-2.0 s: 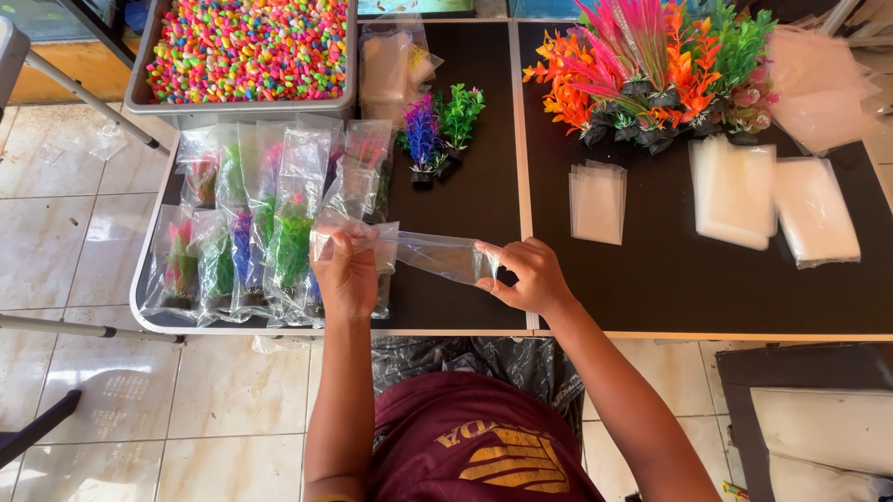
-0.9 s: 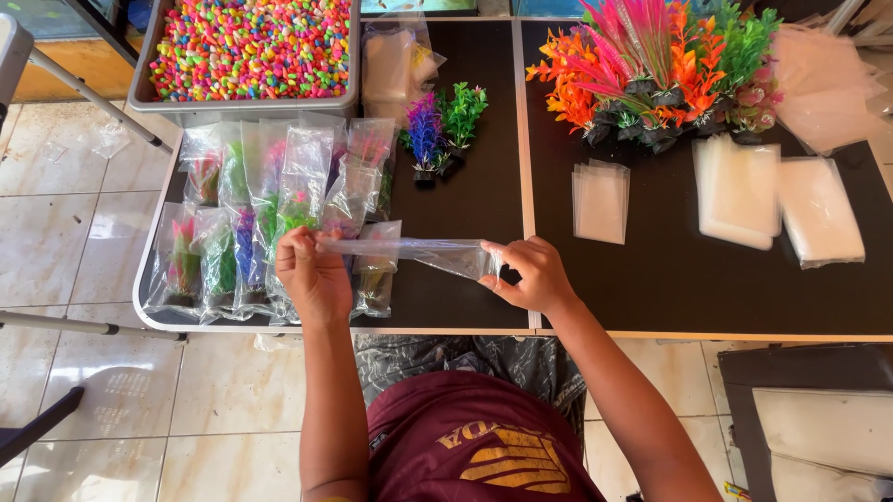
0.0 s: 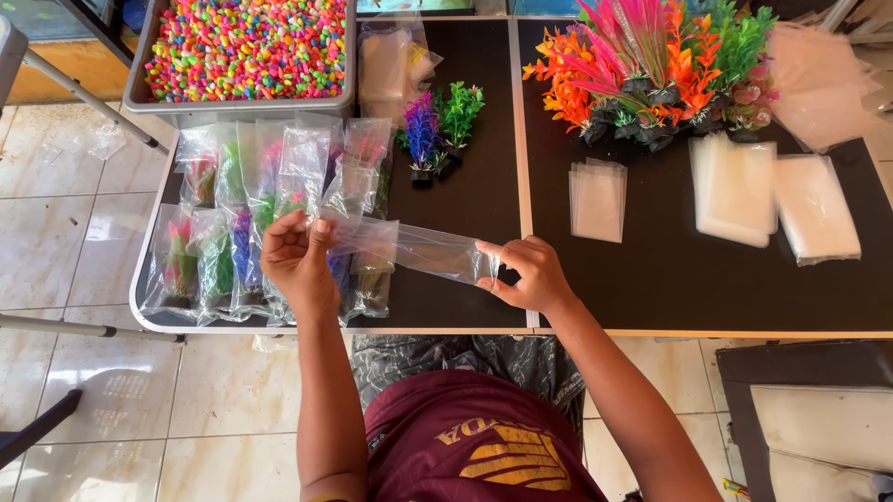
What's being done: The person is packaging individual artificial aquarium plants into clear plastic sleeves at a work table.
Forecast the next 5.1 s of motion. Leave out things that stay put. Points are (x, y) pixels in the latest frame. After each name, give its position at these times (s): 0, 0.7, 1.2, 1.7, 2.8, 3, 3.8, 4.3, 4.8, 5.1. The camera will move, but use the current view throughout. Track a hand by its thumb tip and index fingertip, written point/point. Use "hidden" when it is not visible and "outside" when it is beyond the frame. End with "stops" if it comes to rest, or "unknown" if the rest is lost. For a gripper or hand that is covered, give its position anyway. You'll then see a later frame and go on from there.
clear plastic sleeve: (407, 247) (408, 241) (420, 241) (419, 252) (422, 244) (416, 236) stops
green plant with pink flower: (459, 116) (459, 116) (459, 116) (459, 116) (523, 152) (516, 182) (505, 199) (500, 193) (490, 199) (490, 211)
left hand: (323, 219)/(298, 214) (489, 292)/(506, 248) (508, 302)/(500, 244) (505, 292)/(505, 242) (518, 296)/(507, 254) (507, 263)/(497, 235) (486, 235)/(480, 219) (481, 235)/(477, 217) (471, 233)/(467, 217) (483, 233)/(473, 215)
right hand: (476, 279)/(477, 245) (474, 285)/(482, 261) (503, 258)/(499, 253) (524, 186)/(527, 180) (511, 195)/(520, 182) (509, 221)/(515, 205) (489, 230)/(493, 219) (498, 219)/(500, 219) (494, 223)/(492, 216) (488, 228)/(493, 227)

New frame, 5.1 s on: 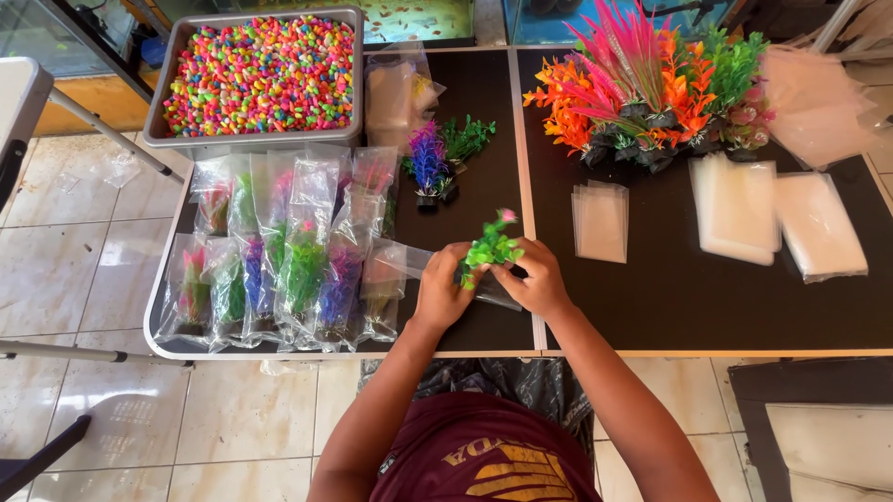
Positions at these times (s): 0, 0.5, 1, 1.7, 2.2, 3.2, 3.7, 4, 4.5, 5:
clear plastic sleeve: (421, 262) (421, 262) (421, 262) (425, 257) (428, 247) (424, 238) (425, 244) (423, 245) (424, 247) (421, 253)
green plant with pink flower: (491, 248) (501, 252) (509, 250) (565, 233) (572, 225) (557, 227) (553, 225) (544, 228) (536, 231) (532, 232)
left hand: (486, 266)/(475, 249) (483, 269)/(484, 266) (496, 279)/(489, 254) (507, 306)/(502, 247) (497, 276)/(490, 229) (500, 261)/(493, 217) (508, 253)/(500, 224) stops
right hand: (490, 262)/(495, 260) (502, 260)/(505, 251) (516, 252)/(509, 244) (567, 233)/(554, 225) (593, 240)/(556, 207) (527, 235)/(536, 227) (521, 232)/(531, 218) (513, 237)/(526, 221) (512, 239)/(526, 228) (502, 261)/(532, 204)

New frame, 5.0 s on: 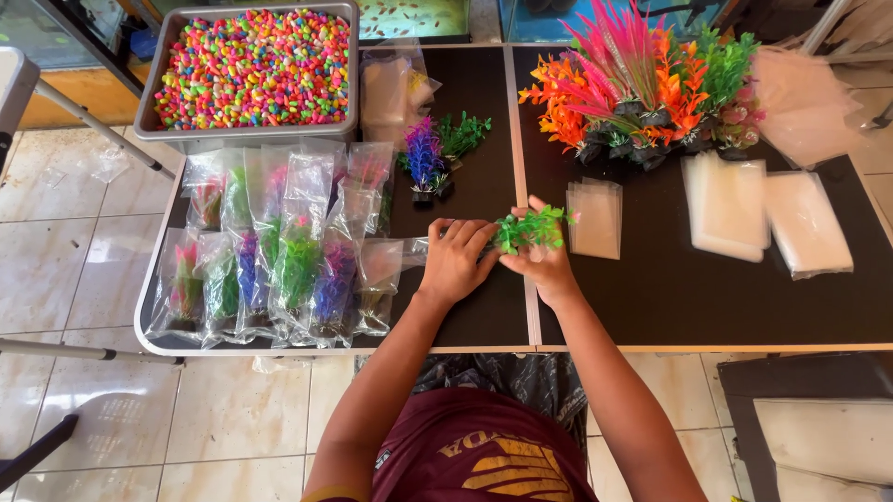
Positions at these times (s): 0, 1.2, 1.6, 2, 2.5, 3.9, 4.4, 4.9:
green plant with pink flower: (530, 230) (529, 229) (524, 222) (512, 213) (511, 224) (516, 246) (514, 251) (512, 252)
left hand: (502, 248)/(496, 226) (499, 250)/(497, 214) (492, 247)/(488, 225) (483, 237)/(484, 224) (487, 243)/(491, 236) (497, 254)/(496, 231) (492, 260)/(492, 226) (505, 268)/(496, 227)
right hand: (499, 259)/(530, 202) (507, 251)/(538, 199) (509, 249)/(540, 198) (522, 241)/(551, 197) (524, 236)/(538, 217) (519, 248)/(519, 233) (517, 253)/(508, 233) (515, 252)/(509, 240)

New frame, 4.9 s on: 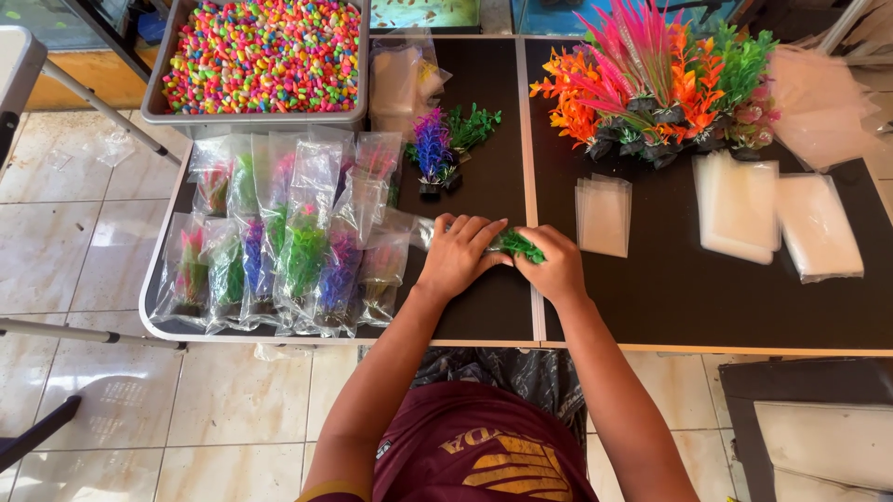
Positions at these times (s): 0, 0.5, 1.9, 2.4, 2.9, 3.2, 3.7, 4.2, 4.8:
clear plastic sleeve: (423, 227) (418, 223) (429, 212) (446, 178) (438, 184) (442, 180) (435, 184) stops
green plant with pink flower: (518, 245) (520, 241) (529, 234) (516, 245) (501, 249) (496, 251) (493, 245) (496, 246) (488, 241)
left hand: (510, 261)/(503, 220) (498, 255)/(495, 214) (496, 236)/(486, 227) (469, 207)/(484, 201) (484, 215)/(485, 201) (491, 219)/(479, 201) (485, 215)/(463, 201) (495, 223)/(476, 209) (491, 220)/(471, 211)
right hand: (521, 245)/(515, 233) (519, 245)/(519, 226) (525, 233)/(532, 231) (515, 243)/(522, 247) (518, 247)/(510, 254) (501, 247)/(497, 240) (496, 246)/(498, 235) (504, 240)/(499, 233) (489, 249)/(487, 235)

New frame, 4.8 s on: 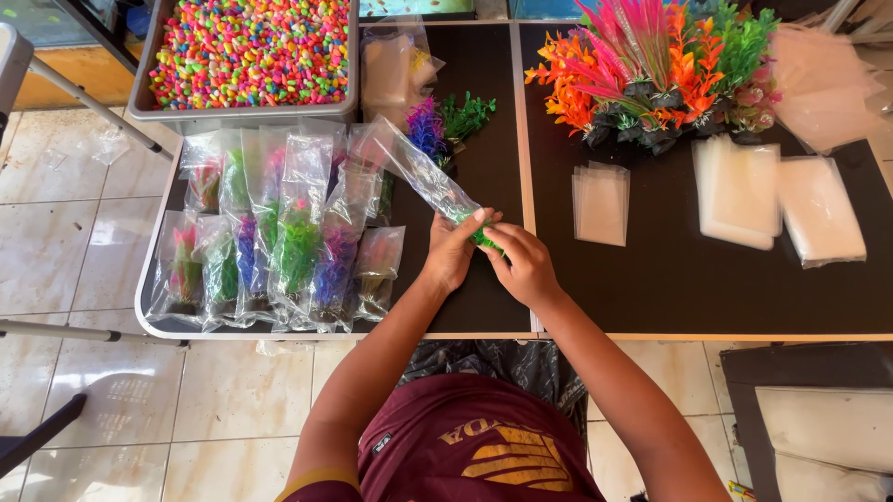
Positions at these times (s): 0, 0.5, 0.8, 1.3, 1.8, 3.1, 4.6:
clear plastic sleeve: (428, 177) (422, 182) (428, 190) (417, 190) (419, 174) (449, 165) (449, 159)
left hand: (486, 213)/(466, 204) (468, 202)/(472, 191) (491, 220)/(478, 189) (475, 204)/(475, 191) (477, 210)/(473, 188) (483, 222)/(444, 186) (474, 211)/(475, 194)
right hand: (484, 242)/(482, 228) (490, 237)/(492, 228) (494, 236)/(495, 227) (489, 238)/(482, 215) (498, 232)/(490, 225) (488, 240)/(490, 226) (490, 238)/(479, 228)

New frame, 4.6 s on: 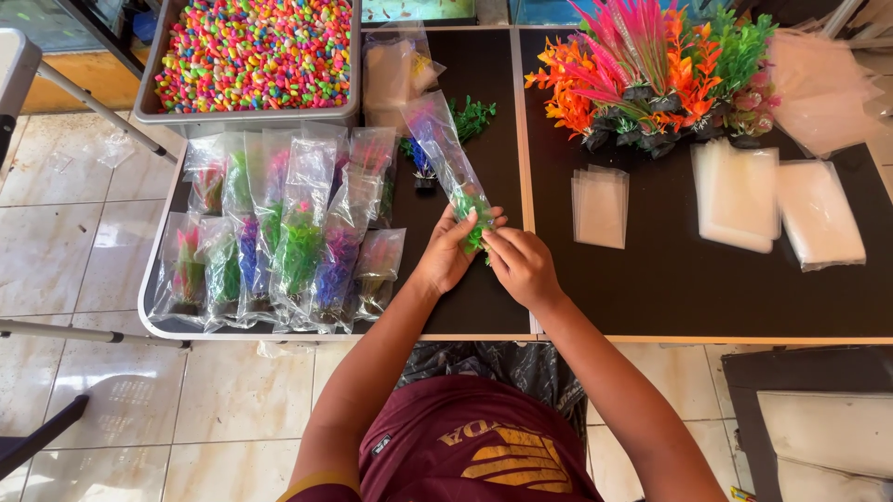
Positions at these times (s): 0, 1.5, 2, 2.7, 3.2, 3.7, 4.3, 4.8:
clear plastic sleeve: (449, 162) (434, 171) (427, 169) (429, 168) (430, 171) (442, 168) (447, 170) (451, 172)
green plant with pink flower: (474, 223) (460, 217) (455, 221) (456, 218) (462, 221) (472, 229) (479, 225) (480, 221)
left hand: (474, 213)/(475, 196) (476, 212)/(480, 197) (449, 198)/(454, 206) (463, 204)/(458, 203) (444, 198)/(477, 204) (474, 208)/(471, 203) (483, 236)/(476, 195) (491, 237)/(474, 194)
right hand: (490, 240)/(479, 229) (477, 255)/(465, 227) (470, 259)/(458, 233) (471, 260)/(459, 233) (472, 259)/(467, 243) (487, 243)/(483, 225) (498, 231)/(492, 225) (505, 230)/(497, 223)

